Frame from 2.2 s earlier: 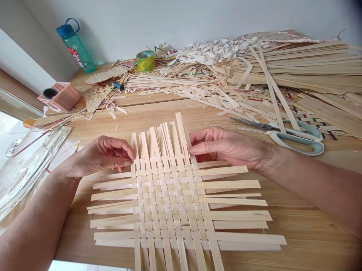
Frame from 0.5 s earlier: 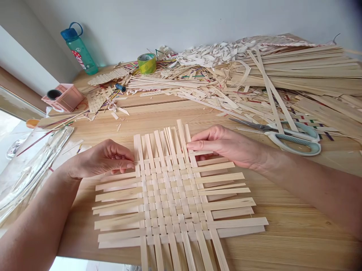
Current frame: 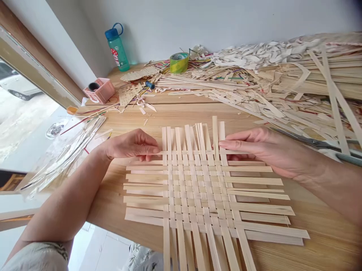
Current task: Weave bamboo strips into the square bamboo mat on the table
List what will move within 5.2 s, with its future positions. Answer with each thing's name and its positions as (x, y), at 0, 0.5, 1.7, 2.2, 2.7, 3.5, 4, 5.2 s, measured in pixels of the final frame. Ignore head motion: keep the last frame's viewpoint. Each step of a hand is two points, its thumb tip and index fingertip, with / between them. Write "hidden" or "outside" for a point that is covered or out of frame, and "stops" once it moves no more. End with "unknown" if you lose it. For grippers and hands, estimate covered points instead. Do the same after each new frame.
square woven bamboo mat: (197, 191) (197, 185) (202, 185) stops
thin bamboo strip: (199, 152) (201, 151) (207, 150) hidden hidden hidden hidden hidden
left hand: (161, 151)/(154, 160) (159, 151)/(158, 155) (168, 137)/(171, 138) (178, 152)/(177, 151) (182, 153)/(179, 156) (184, 152)/(183, 158) (188, 154)/(187, 158) (194, 154)/(191, 159)
right hand: (218, 144)/(220, 154) (219, 147)/(220, 150) (253, 112)/(242, 120) (203, 162)/(206, 147) (200, 163)/(211, 156) (201, 163)/(212, 158) (202, 162)/(213, 159) (204, 161)/(211, 160)

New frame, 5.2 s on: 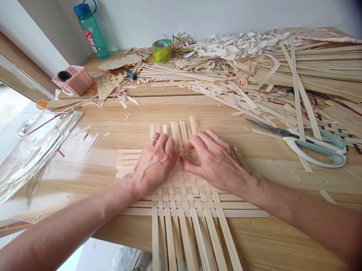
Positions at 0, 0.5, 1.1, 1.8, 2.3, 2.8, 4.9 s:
left hand: (174, 148)/(172, 154) (173, 150)/(172, 154) (151, 140)/(152, 144) (155, 145)/(154, 150) (151, 144)/(140, 154) (147, 152)/(141, 159) (126, 130)/(130, 125)
right hand: (184, 154)/(190, 154) (183, 155)/(190, 155) (172, 159)/(173, 159) (165, 160)/(165, 154) (165, 160)/(162, 152) (164, 160)/(161, 152) unknown

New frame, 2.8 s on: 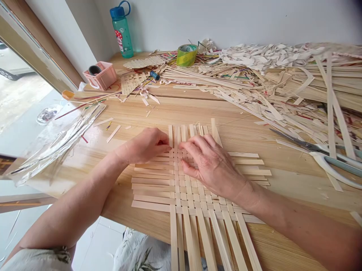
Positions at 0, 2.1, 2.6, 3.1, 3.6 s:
left hand: (169, 148)/(162, 154) (147, 125)/(151, 121) (145, 102)/(143, 95) unknown

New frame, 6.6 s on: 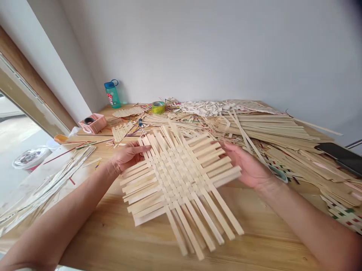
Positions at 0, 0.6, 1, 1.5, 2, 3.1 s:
square woven bamboo mat: (178, 173) (193, 164) (191, 181) (190, 200) stops
left hand: (152, 149)/(153, 146) (160, 160)/(160, 164) (152, 165)/(147, 172) (160, 162)/(163, 162) (159, 171)/(158, 176) (160, 179)/(159, 183)
right hand: (224, 142)/(210, 145) (216, 151)/(213, 146) (193, 177)/(190, 165) (184, 193)/(182, 180) (181, 191)/(180, 177) (168, 200)/(164, 171)

